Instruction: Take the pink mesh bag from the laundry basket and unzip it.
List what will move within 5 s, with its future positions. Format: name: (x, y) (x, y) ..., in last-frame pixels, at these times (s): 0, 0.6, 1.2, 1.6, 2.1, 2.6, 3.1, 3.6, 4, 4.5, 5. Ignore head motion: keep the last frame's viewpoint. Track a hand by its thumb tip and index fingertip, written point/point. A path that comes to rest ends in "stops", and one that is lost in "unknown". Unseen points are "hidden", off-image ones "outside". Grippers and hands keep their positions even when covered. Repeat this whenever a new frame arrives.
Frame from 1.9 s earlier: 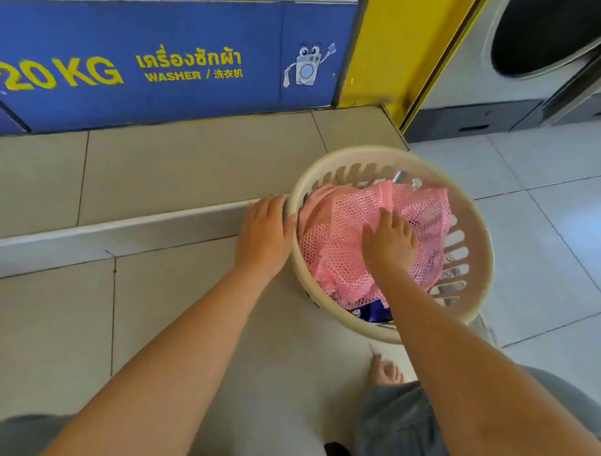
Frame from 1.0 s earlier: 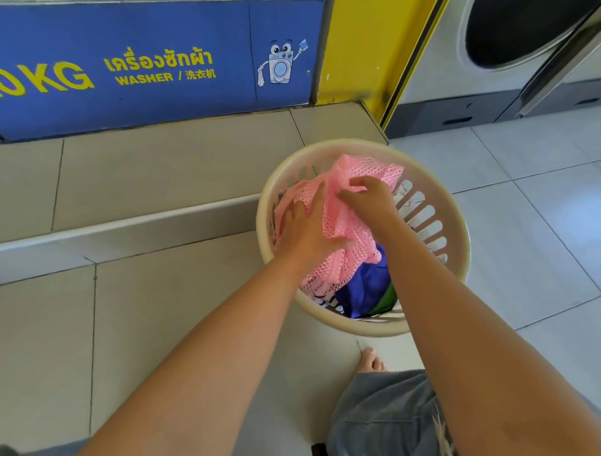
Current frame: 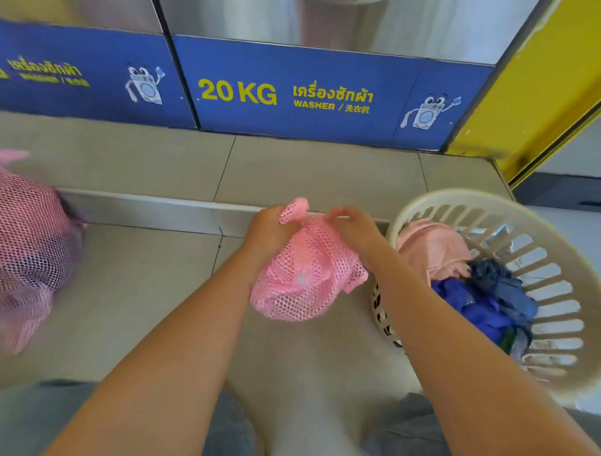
pink mesh laundry bag: (306, 266) (300, 257) (301, 275) (301, 273) (299, 267) (309, 279) (301, 277) (304, 283) (307, 283) (294, 276) (297, 286)
left hand: (304, 222)/(299, 218) (308, 209)/(293, 205) (308, 217)/(293, 228) (299, 222)/(290, 223) (270, 215)/(265, 216) (302, 239)/(275, 212) (267, 247)/(267, 246) (302, 251)/(288, 226) (306, 218)/(297, 228) (265, 238)/(256, 247) (299, 216)/(300, 227)
right hand: (325, 217)/(326, 217) (305, 257)/(319, 257) (314, 223)/(311, 228) (320, 232)/(316, 228) (354, 209)/(347, 207) (324, 209)/(320, 211) (359, 205)/(353, 207) (331, 202)/(325, 204) (329, 205)/(323, 204) (366, 199)/(362, 201) (309, 216)/(310, 247)

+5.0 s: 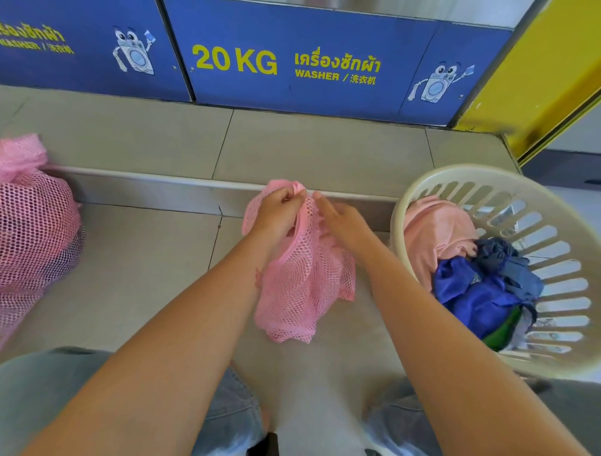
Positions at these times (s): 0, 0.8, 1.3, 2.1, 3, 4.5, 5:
pink mesh laundry bag: (302, 265) (312, 261) (315, 260) (307, 259) stops
left hand: (304, 192)/(305, 204) (300, 196)/(266, 215) (273, 182)/(286, 206) (291, 164)/(290, 167) (271, 145)/(281, 155) (281, 180)/(285, 173) (317, 207)/(300, 210)
right hand: (315, 191)/(315, 224) (364, 214)/(358, 210) (364, 212)/(355, 216) (357, 210)/(352, 216) (330, 235)/(348, 205) (337, 179)/(336, 174) (349, 185)/(340, 175)

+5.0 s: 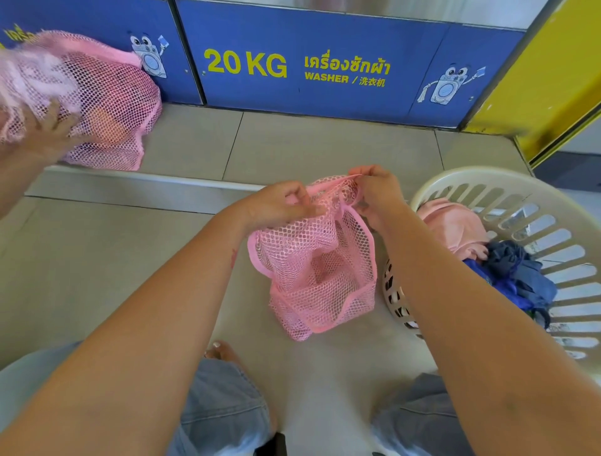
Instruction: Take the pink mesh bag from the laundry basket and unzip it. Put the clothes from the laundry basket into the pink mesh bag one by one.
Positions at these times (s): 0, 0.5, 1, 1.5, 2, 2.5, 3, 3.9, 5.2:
pink mesh laundry bag: (315, 256) (321, 257) (319, 254) (318, 247) (340, 256) (348, 248) (347, 243) (340, 238) (297, 259)
peach garment: (455, 228) (455, 228) (455, 228) (455, 228) (445, 235) (441, 240) (503, 191) (457, 242) (346, 236)
left hand: (328, 208)/(310, 211) (300, 188)/(317, 160) (296, 178)/(299, 182) (305, 145)/(310, 158) (343, 164)/(343, 171) (351, 162)/(358, 172) (335, 122)/(343, 136) (335, 145)/(334, 161) (321, 130)/(325, 145)
right hand: (359, 186)/(350, 176) (357, 198)/(344, 191) (350, 195)/(338, 188) (379, 185)/(372, 169) (434, 244)/(478, 223) (443, 233)/(445, 217) (561, 154)/(572, 143) (413, 243)/(447, 223) (364, 222)/(357, 209)

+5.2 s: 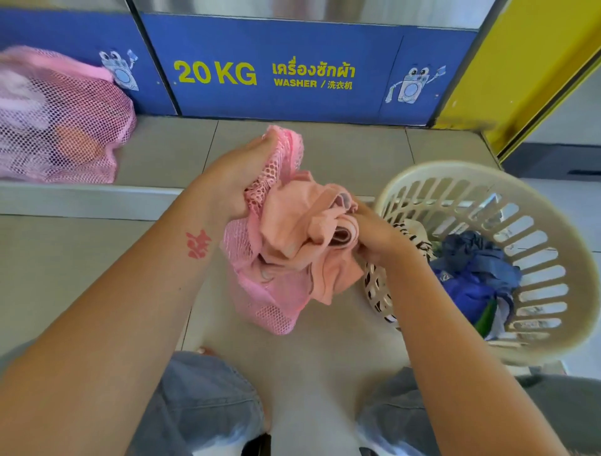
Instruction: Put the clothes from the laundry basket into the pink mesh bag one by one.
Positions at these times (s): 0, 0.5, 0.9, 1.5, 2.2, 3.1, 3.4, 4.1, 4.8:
pink mesh laundry bag: (263, 259) (282, 218) (289, 237) (275, 251) (309, 256) (325, 248) (321, 246) (317, 249) (296, 247)
peach garment: (308, 233) (329, 212) (297, 261) (299, 246) (322, 246) stops
royal blue garment: (465, 296) (465, 296) (465, 296) (465, 296) (465, 296) (427, 268) (420, 274) (420, 244) (343, 173)
left hand: (276, 133)/(284, 148) (301, 117)/(313, 133) (319, 94)/(348, 92) (234, 142)/(253, 147) (290, 142)/(306, 141) (317, 140)/(332, 141) (308, 137)/(327, 140) (302, 142)/(316, 141) (262, 135)/(276, 137)
right hand: (324, 218)/(317, 207) (340, 212)/(355, 195) (318, 229)/(316, 226) (290, 261)/(299, 246) (401, 221)/(436, 195) (444, 233)/(445, 221) (446, 248)/(453, 231) (432, 237)/(434, 226) (370, 155)/(376, 142)

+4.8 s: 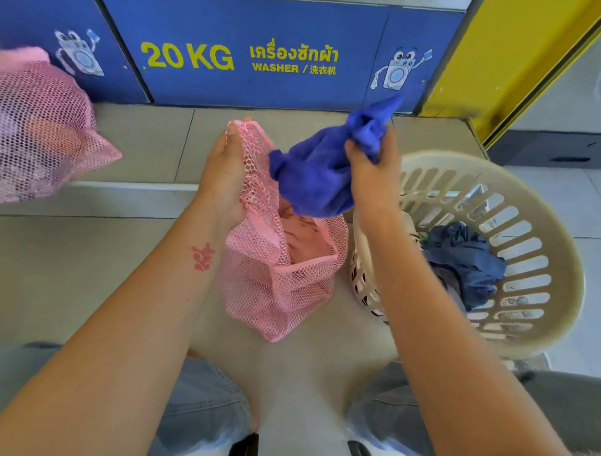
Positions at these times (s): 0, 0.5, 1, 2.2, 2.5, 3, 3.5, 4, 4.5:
pink mesh laundry bag: (277, 246) (263, 243) (288, 249) (293, 244) (293, 239) (290, 240) (269, 245) (271, 249) (299, 251)
royal blue garment: (324, 167) (281, 242) (297, 259) stops
green and gray garment: (451, 287) (451, 287) (451, 287) (389, 235) (383, 233) (398, 209) (287, 218) (290, 234) (290, 234)
left hand: (235, 126)/(252, 128) (226, 127)/(247, 122) (269, 130)/(285, 129) (273, 132)/(293, 128) (277, 127)/(294, 125) (270, 130)/(290, 126) (244, 123)/(267, 118) (244, 129)/(267, 125) (287, 136)/(307, 131)
right hand: (352, 147)/(359, 133) (283, 244)/(280, 220) (417, 253)/(447, 239) (401, 244)/(401, 227) (366, 270)/(372, 228) (399, 222)/(406, 206) (281, 232)/(281, 210) (287, 233)/(288, 199) (417, 248)/(458, 226)

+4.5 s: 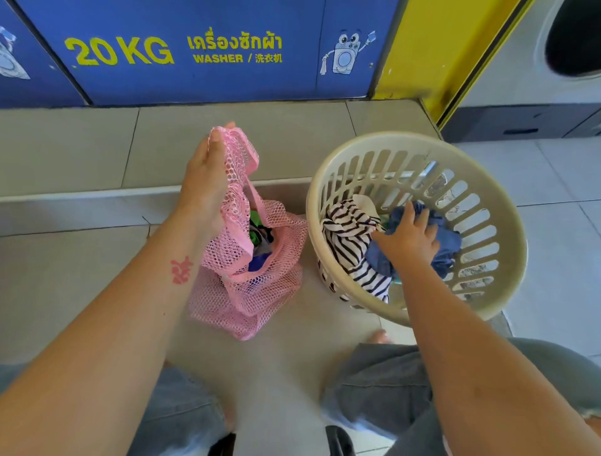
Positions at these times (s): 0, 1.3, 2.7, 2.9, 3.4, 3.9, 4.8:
pink mesh laundry bag: (246, 246) (246, 245) (190, 240) (193, 241) (187, 244) (199, 247) (254, 240)
slate blue garment: (427, 240) (375, 170) (227, 245) (220, 244) (222, 211) (231, 219) (254, 224)
left hand: (216, 128)/(239, 121) (215, 128)/(238, 122) (135, 131)/(165, 128) (137, 131)/(167, 128) (149, 134)/(178, 128) (150, 134)/(178, 131) (230, 140)/(242, 145)
right hand: (374, 231)/(411, 204) (392, 159)/(404, 151) (224, 243)/(227, 220) (205, 240)/(225, 216) (199, 223)/(203, 207) (224, 237)/(219, 220) (333, 271)/(338, 217)

